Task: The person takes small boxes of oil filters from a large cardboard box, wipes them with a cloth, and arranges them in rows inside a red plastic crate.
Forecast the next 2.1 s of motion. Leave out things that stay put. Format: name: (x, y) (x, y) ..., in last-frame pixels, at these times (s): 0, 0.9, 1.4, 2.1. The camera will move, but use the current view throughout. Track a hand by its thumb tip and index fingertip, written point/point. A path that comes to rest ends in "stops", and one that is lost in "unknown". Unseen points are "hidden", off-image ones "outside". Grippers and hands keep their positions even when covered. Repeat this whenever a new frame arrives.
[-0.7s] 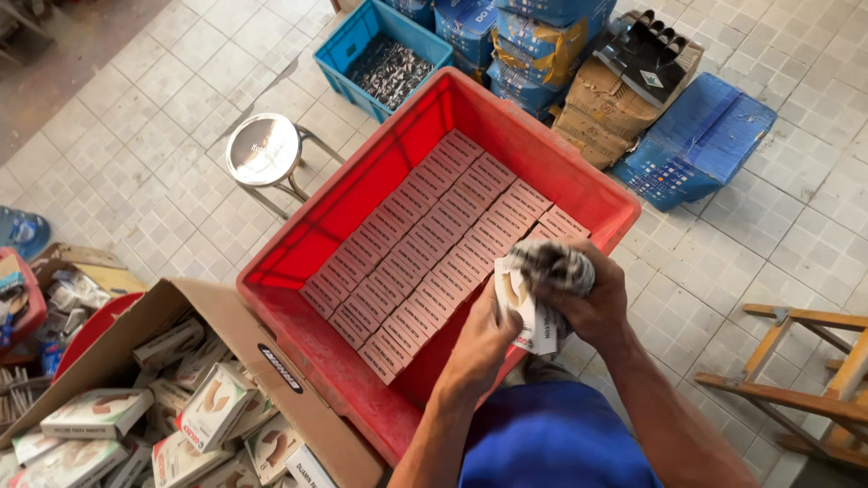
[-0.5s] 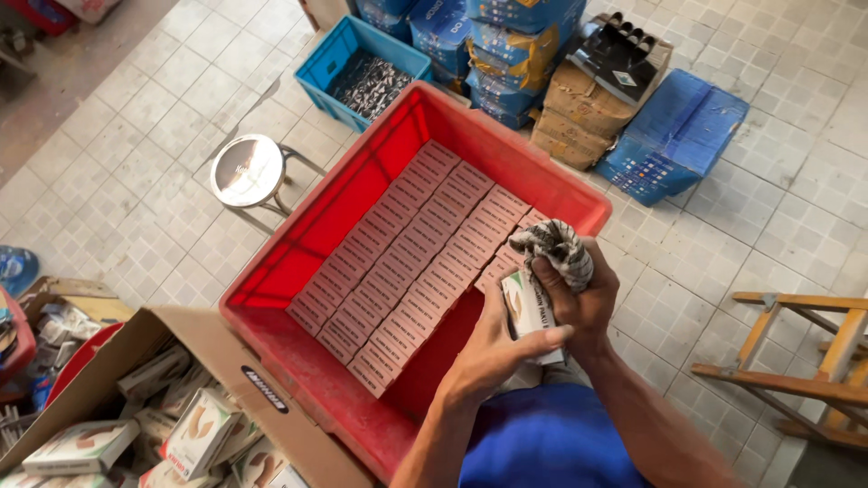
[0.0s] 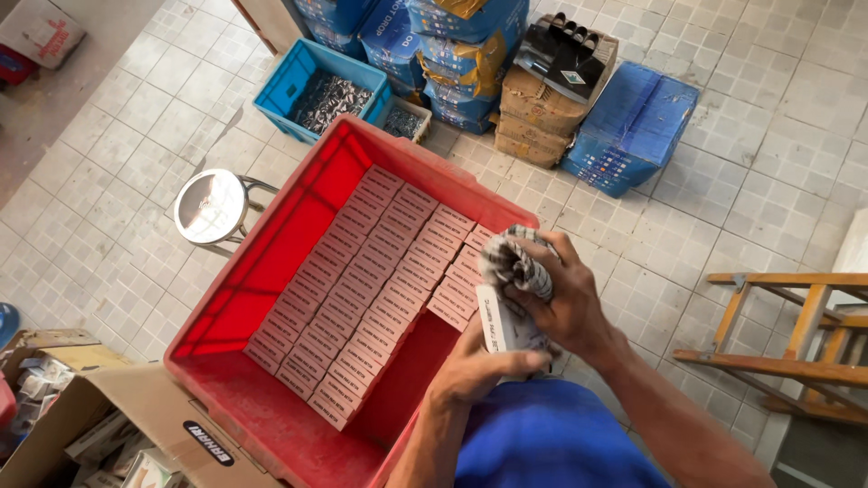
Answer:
small white oil filter box: (507, 328) (479, 292) (391, 321) (431, 340)
gray checkered cloth: (515, 266) (499, 307) (421, 319) (344, 219)
left hand: (541, 370)/(541, 320) (455, 253)/(515, 248) (353, 313)/(391, 283) (434, 315)/(436, 329)
right hand: (512, 295)/(518, 246) (516, 382)/(497, 303) (433, 360)/(418, 328) (397, 228)/(395, 185)

